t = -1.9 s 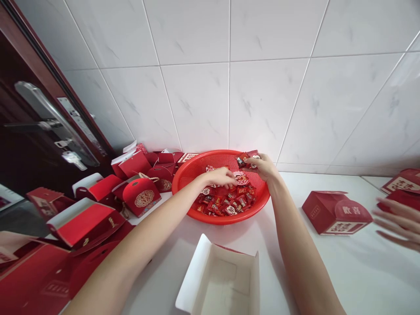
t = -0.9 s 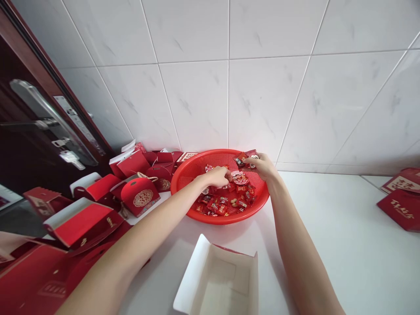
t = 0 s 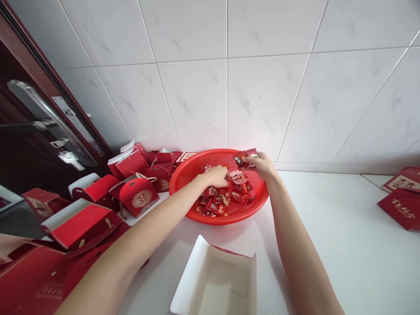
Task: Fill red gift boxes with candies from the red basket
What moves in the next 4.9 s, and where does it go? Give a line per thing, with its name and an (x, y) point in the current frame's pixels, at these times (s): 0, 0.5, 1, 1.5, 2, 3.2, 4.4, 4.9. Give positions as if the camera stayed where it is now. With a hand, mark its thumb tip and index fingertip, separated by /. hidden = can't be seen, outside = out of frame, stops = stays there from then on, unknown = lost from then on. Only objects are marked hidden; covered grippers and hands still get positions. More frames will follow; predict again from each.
left hand: (224, 186)/(228, 185) (223, 178)/(220, 181) (218, 220)/(215, 206) (225, 198)/(227, 192) (220, 213)/(226, 201) (230, 179)/(228, 183) (212, 173)/(216, 173) (215, 176)/(210, 171)

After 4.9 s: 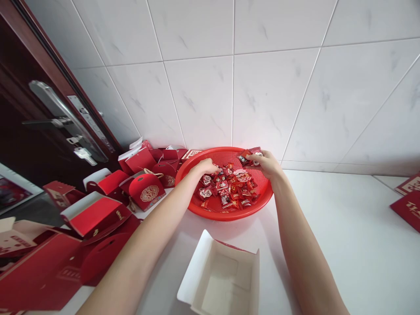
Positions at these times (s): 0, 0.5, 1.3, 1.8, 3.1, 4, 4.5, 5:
red gift box with white interior: (224, 277) (224, 277) (224, 277) (224, 277) (224, 277) (224, 277) (232, 290) (232, 299)
handful of red wrapped candies: (250, 157) (250, 157) (249, 157) (250, 157) (250, 157) (255, 165) (238, 262) (224, 283)
right hand: (244, 157)/(246, 156) (244, 157)/(246, 156) (244, 157)/(246, 156) (243, 157)/(246, 156) (243, 157)/(247, 155) (237, 177)/(240, 174) (238, 284)/(226, 306) (231, 297)/(229, 313)

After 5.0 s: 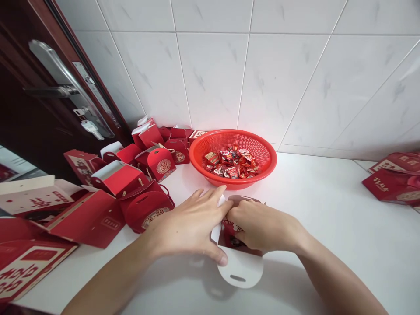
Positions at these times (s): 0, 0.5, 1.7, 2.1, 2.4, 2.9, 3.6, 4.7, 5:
red gift box with white interior: (239, 241) (241, 237) (241, 234) (242, 231) (241, 229) (240, 224) stops
handful of red wrapped candies: (233, 230) (240, 225) (238, 228) (239, 233) stops
left hand: (224, 264)/(235, 211) (226, 259)/(230, 213) (230, 259)/(229, 213) (231, 257)/(226, 214) (235, 257)/(232, 211) (238, 253)/(239, 208) (233, 205)/(238, 195) (242, 229)/(246, 195) (251, 226)/(246, 203)
right hand: (243, 231)/(243, 239) (245, 232)/(231, 216) (251, 215)/(259, 224) (258, 198)/(278, 213) (271, 205)/(261, 211) (270, 209)/(263, 210) (266, 222)/(257, 219) (259, 240)/(256, 210) (258, 245)/(256, 206)

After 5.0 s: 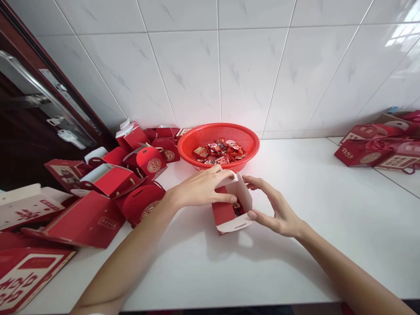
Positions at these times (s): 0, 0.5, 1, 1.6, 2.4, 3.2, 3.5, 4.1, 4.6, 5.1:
red gift box with white interior: (232, 207) (227, 212) (229, 213) (235, 210) (233, 213) (245, 206) (250, 199) (248, 190) (311, 157) (326, 155)
left hand: (240, 199)/(235, 183) (235, 198)/(233, 182) (235, 195)/(232, 186) (238, 192)/(230, 173) (227, 199)/(234, 192) (259, 210)/(243, 200) (255, 211)/(251, 190) (248, 207)/(252, 180) (261, 228)/(268, 206) (264, 238)/(269, 221)
right hand: (247, 211)/(242, 180) (245, 218)/(233, 197) (245, 215)/(233, 201) (243, 199)/(242, 188) (242, 197)/(240, 189) (253, 186)/(249, 195) (261, 180)/(255, 182) (239, 197)/(246, 182) (304, 155)/(310, 149) unknown

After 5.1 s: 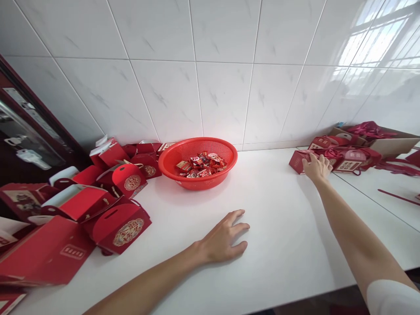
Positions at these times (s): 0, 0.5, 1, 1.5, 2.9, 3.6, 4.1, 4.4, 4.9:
red gift box with white interior: (294, 164) (306, 162) stops
red gift box with round gold emblem and dark red cord: (121, 226) (121, 226) (121, 226) (123, 228) (208, 207) (198, 213) (198, 219) (200, 221) (205, 220)
left hand: (245, 247)/(250, 229) (246, 242)/(250, 229) (202, 210)/(209, 211) (109, 220)/(106, 213) (203, 195)/(201, 207) (187, 209)/(198, 212) (185, 228)/(199, 216) (188, 231)/(203, 214) (192, 232)/(205, 205)

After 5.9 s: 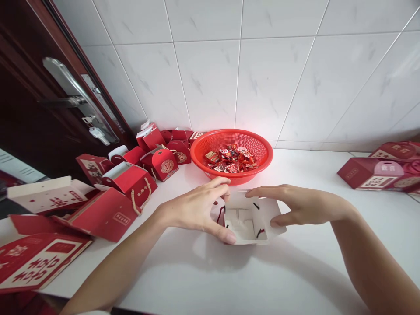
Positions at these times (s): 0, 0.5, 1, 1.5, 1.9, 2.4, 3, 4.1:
red gift box with round gold emblem and dark red cord: (244, 219) (244, 222) (243, 222) (242, 220) (240, 209) (238, 210) (237, 207) (235, 208)
left hand: (236, 238)/(226, 208) (209, 220)/(221, 209) (248, 253)/(244, 195) (247, 248)/(241, 195) (241, 230)/(236, 192) (248, 232)/(244, 192) (229, 189)/(232, 184) (222, 163)/(224, 164)
right hand: (272, 221)/(245, 198) (273, 224)/(245, 194) (264, 227)/(236, 190) (264, 227)/(236, 185) (258, 203)/(245, 184) (246, 152)/(244, 153) (233, 179)/(227, 164) (242, 153)/(243, 155)

